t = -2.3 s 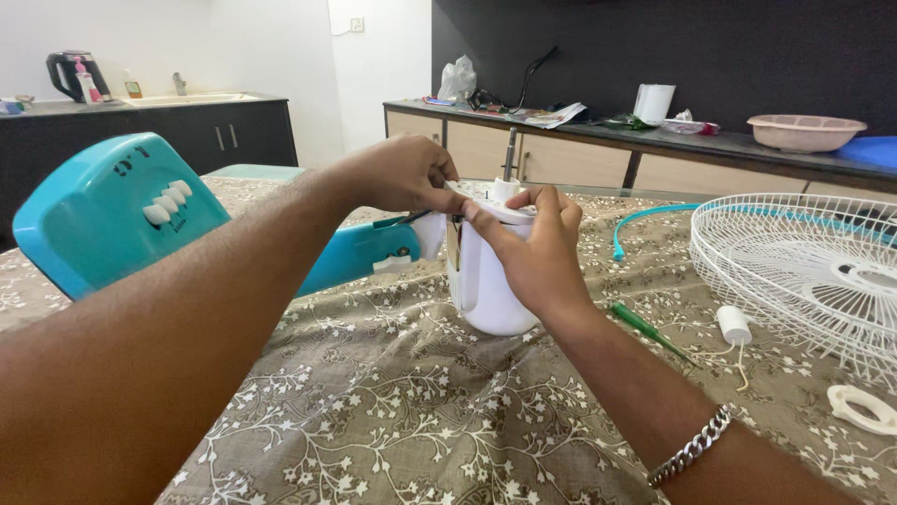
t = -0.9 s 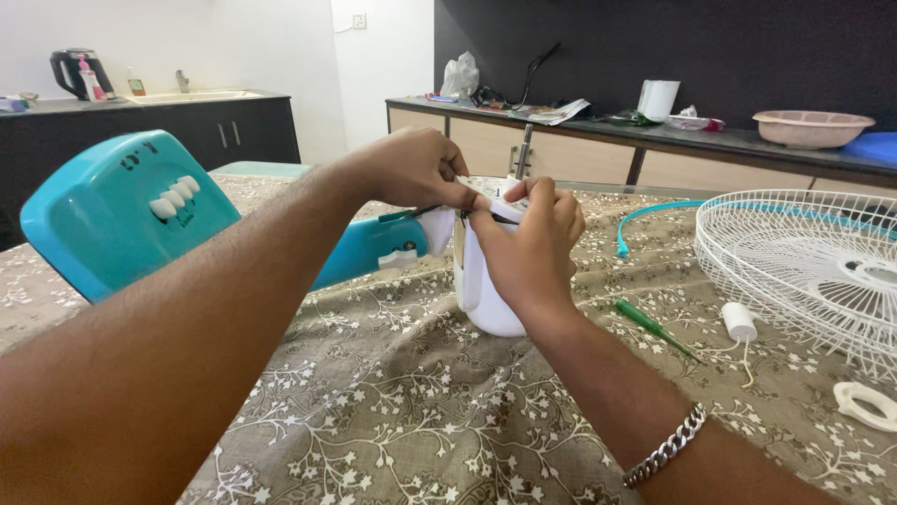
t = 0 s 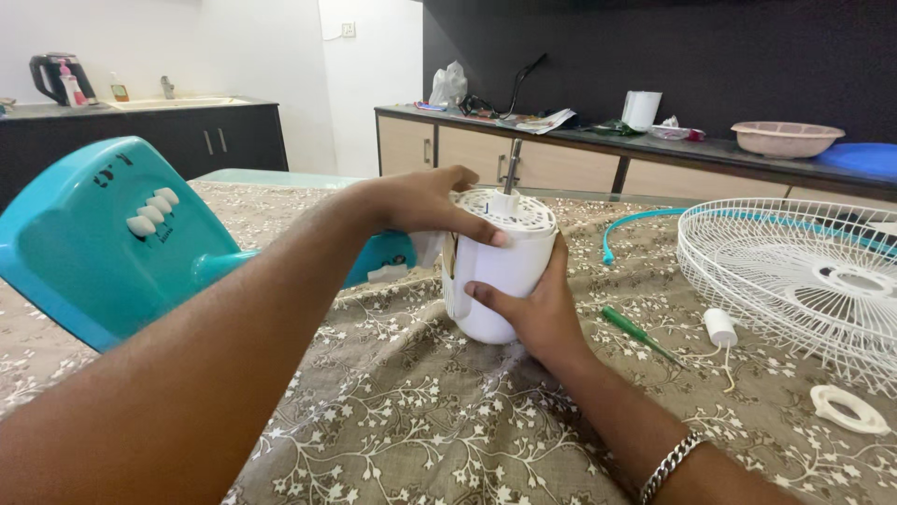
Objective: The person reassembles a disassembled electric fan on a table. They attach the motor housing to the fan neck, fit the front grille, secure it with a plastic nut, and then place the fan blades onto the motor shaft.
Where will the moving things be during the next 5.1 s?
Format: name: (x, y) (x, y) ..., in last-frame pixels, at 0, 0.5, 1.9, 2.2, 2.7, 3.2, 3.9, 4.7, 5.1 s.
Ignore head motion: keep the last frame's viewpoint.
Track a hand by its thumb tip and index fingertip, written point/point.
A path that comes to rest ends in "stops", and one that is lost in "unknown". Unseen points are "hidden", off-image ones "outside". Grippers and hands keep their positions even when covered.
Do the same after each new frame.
teal fan base and neck: (140, 250) (138, 262) (141, 258) (143, 256) (146, 257) (153, 263) (157, 263) (160, 247) (150, 246)
left hand: (490, 242)/(462, 184) (513, 253)/(487, 176) (509, 254)/(477, 172) (503, 257)/(483, 184) (454, 258)/(463, 210) (460, 264)/(460, 214) (485, 247)/(479, 210) (478, 229)/(474, 215) (468, 242)/(464, 213)
right hand: (473, 288)/(533, 225) (471, 288)/(547, 206) (465, 289)/(533, 224) (467, 296)/(534, 229) (475, 298)/(527, 237) (481, 275)/(542, 217) (503, 246)/(519, 228) (500, 242)/(518, 227) (491, 254)/(511, 230)

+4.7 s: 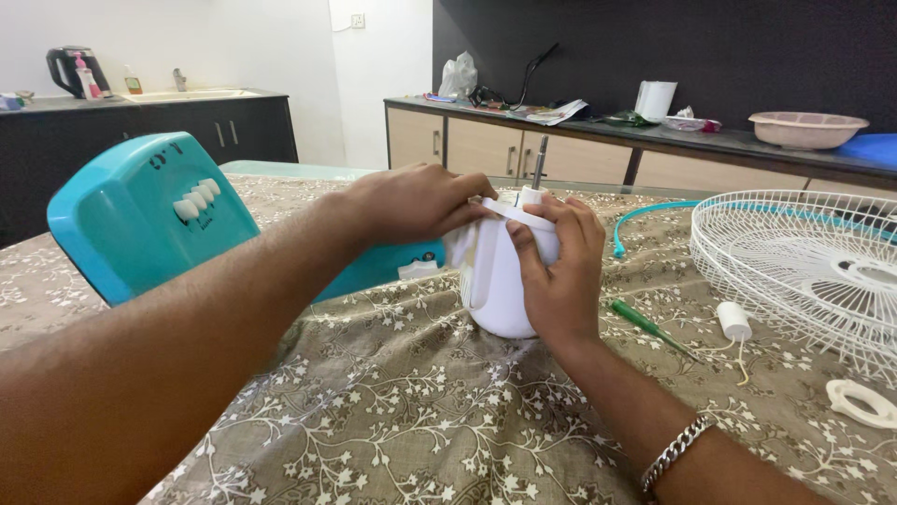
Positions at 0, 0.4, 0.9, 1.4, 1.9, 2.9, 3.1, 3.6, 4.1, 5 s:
white fan motor housing: (505, 271) (502, 268) (518, 262) (516, 258) (504, 268) (525, 268) stops
teal fan base and neck: (175, 231) (166, 230) (151, 242) (145, 243) (166, 233) (192, 242) (186, 244) (190, 242) (187, 243) (172, 255)
left hand: (491, 216)/(486, 202) (481, 229)/(477, 200) (486, 240)/(471, 195) (426, 295)/(408, 240) (423, 300)/(399, 276) (477, 251)/(498, 204) (474, 248)/(489, 214) (489, 241)/(474, 185) (533, 261)/(499, 174) (539, 265)/(519, 172)
right hand: (513, 229)/(531, 214) (504, 241)/(524, 217) (490, 281)/(590, 193) (482, 284)/(556, 212) (476, 306)/(551, 210) (502, 295)/(547, 251) (505, 295)/(550, 252) (502, 293)/(551, 251) (495, 306)/(550, 250) (490, 311)/(550, 246)

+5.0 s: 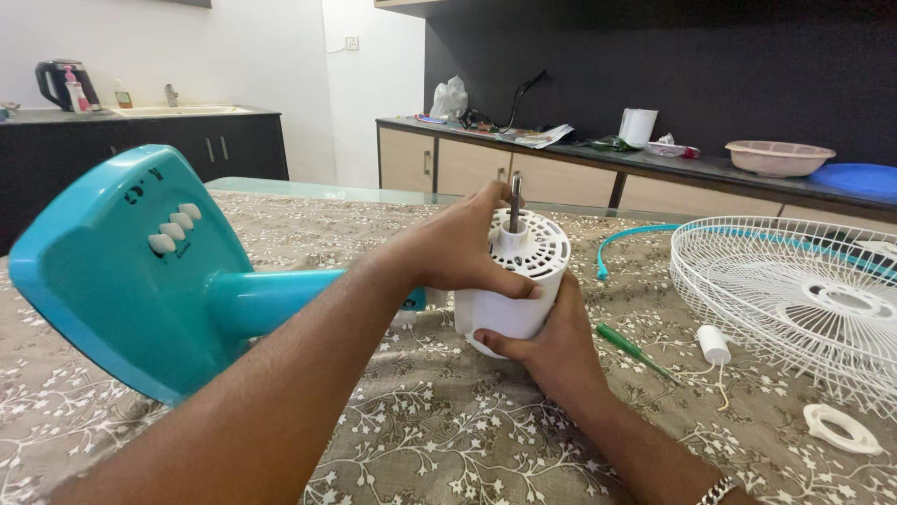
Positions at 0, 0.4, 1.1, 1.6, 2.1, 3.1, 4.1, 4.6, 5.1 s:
white fan motor housing: (513, 292) (517, 284) (520, 288) (515, 287) (518, 279) (523, 282) (510, 277) (502, 276) (500, 280)
teal fan base and neck: (154, 278) (161, 271) (165, 270) (175, 268) (167, 265) stops
white wire fan grille: (838, 300) (838, 300) (838, 300) (838, 300) (838, 300) (838, 300) (603, 129) (521, 202) (508, 237)
left hand: (529, 294)/(509, 200) (522, 321)/(475, 207) (490, 340)/(456, 228) (482, 314)/(462, 218) (527, 315)/(462, 220) (530, 325)/(468, 231) (470, 303)/(466, 230) (454, 272)/(452, 247) (468, 256)/(466, 232)
right hand: (479, 337)/(539, 273) (484, 338)/(548, 272) (485, 340)/(562, 262) (486, 336)/(565, 259) (558, 328)/(589, 277) (834, 352)/(895, 328) (836, 336)/(832, 316) (760, 440)/(740, 427) (651, 289)/(656, 225)

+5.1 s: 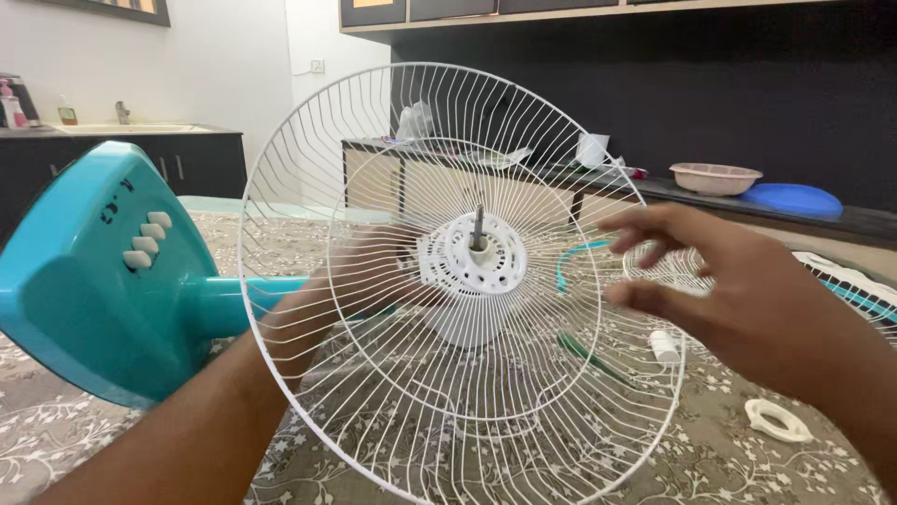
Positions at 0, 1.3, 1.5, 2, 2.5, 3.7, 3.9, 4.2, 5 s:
teal fan base and neck: (123, 281) (122, 256) (118, 255) (125, 271) (133, 270) (123, 272) stops
left hand: (440, 271)/(437, 247) (283, 253)/(282, 236) (253, 283)/(264, 268) (252, 321)/(254, 303) (255, 303)/(243, 300) (349, 259)/(324, 220) (473, 272)/(454, 231) (476, 245)/(463, 230) (499, 279)/(487, 240)
right hand: (612, 298)/(614, 239) (471, 226)/(473, 217) (473, 223)/(472, 214) (472, 217)/(471, 213) (472, 220)/(471, 215) (466, 214)/(470, 190) (471, 203)/(477, 180) (510, 208)/(532, 165) (624, 165)/(622, 164)

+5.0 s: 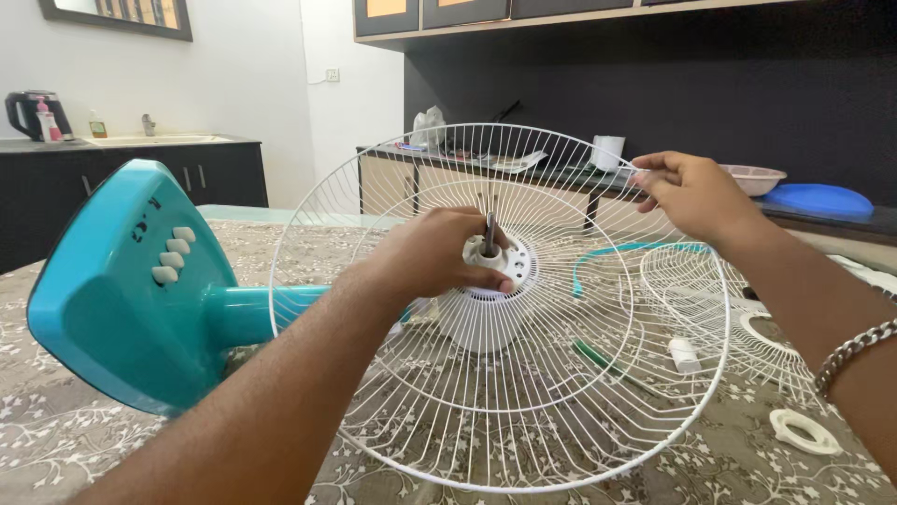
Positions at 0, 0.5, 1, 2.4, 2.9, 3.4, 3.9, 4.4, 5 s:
white plastic ring nut: (803, 432) (803, 432) (803, 432) (680, 222) (495, 247) (495, 260) stops
left hand: (515, 293)/(502, 253) (514, 301)/(498, 255) (508, 317)/(489, 233) (503, 318)/(484, 229) stops
right hand: (640, 175)/(638, 173) (735, 295)/(740, 296) (814, 441)/(826, 419) (709, 198)/(676, 213) (489, 208)/(492, 210) (513, 281)/(500, 238) (501, 284)/(500, 239) (498, 283)/(507, 236) (484, 293)/(490, 237)

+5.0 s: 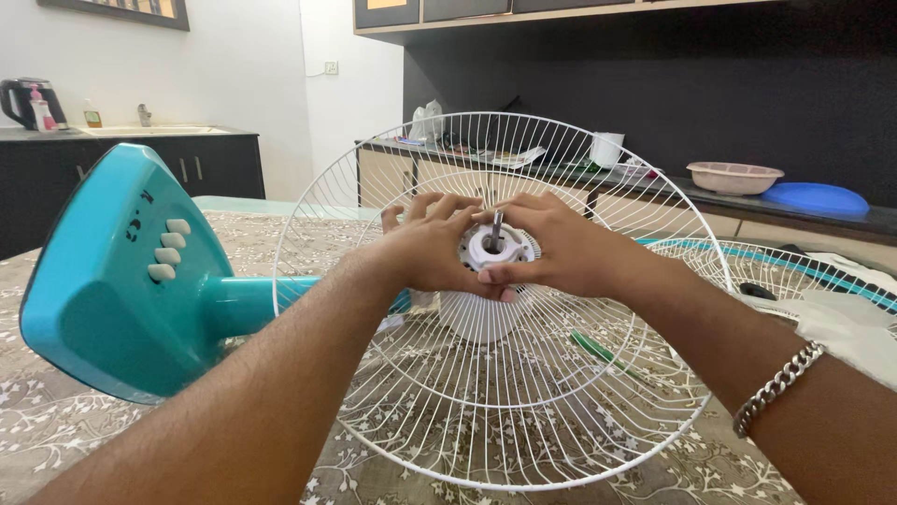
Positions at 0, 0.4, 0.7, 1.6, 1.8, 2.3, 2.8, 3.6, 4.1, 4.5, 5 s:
left hand: (509, 309)/(482, 216) (510, 306)/(483, 214) (510, 306)/(483, 215) (510, 305)/(483, 214) (511, 304)/(480, 213) (511, 304)/(477, 197) (510, 302)/(476, 196) (511, 303)/(476, 195) (512, 302)/(475, 193) (513, 302)/(473, 200) (508, 306)/(476, 208)
right hand: (484, 282)/(491, 227) (485, 260)/(519, 240) (504, 256)/(542, 249) (495, 256)/(524, 239) (493, 266)/(521, 240) (487, 259)/(527, 236) (491, 258)/(527, 248) (472, 258)/(524, 258) (478, 269)/(504, 224) (482, 269)/(507, 238) (461, 258)/(498, 226)

